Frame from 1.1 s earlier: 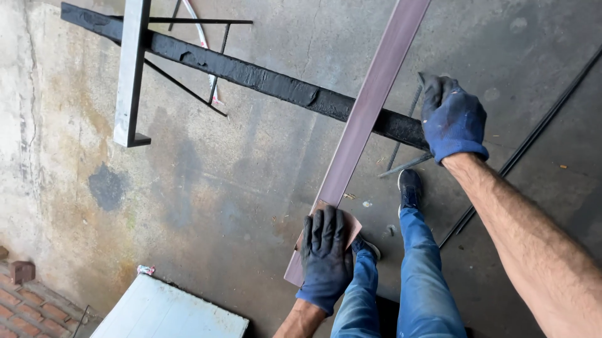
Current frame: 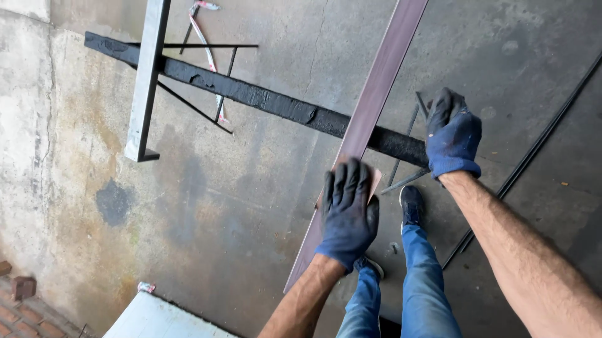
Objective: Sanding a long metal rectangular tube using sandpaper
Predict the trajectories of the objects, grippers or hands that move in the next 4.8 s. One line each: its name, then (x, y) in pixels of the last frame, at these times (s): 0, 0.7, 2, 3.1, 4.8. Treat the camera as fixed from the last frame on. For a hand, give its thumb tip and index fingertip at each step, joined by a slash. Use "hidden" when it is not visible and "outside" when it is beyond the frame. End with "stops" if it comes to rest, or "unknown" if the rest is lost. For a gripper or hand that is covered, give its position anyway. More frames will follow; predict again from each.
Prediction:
reddish-brown sandpaper sheet: (349, 187) (386, 81) (409, 26) (349, 191) (309, 276)
left hand: (379, 193)/(369, 161) (419, 98)/(407, 60) (433, 52)/(439, 4) (377, 197)/(373, 169) (335, 286)/(322, 259)
right hand: (443, 87)/(433, 100) (467, 92)/(458, 88) (476, 90)/(460, 81) (461, 88)/(442, 100) (432, 87)/(443, 111)

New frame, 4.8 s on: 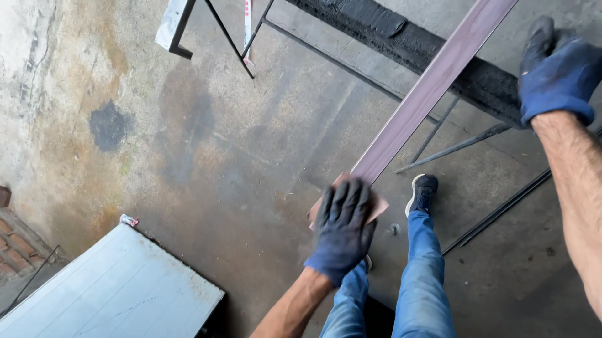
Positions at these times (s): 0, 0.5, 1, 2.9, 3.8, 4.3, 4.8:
reddish-brown sandpaper sheet: (347, 204) (342, 210) (332, 224) (337, 216) (397, 128) (493, 3) outside
left hand: (374, 219)/(369, 186) (367, 230)/(357, 197) (359, 239)/(356, 208) (370, 227)/(360, 193) (441, 142)/(434, 105) (540, 34)/outside outside

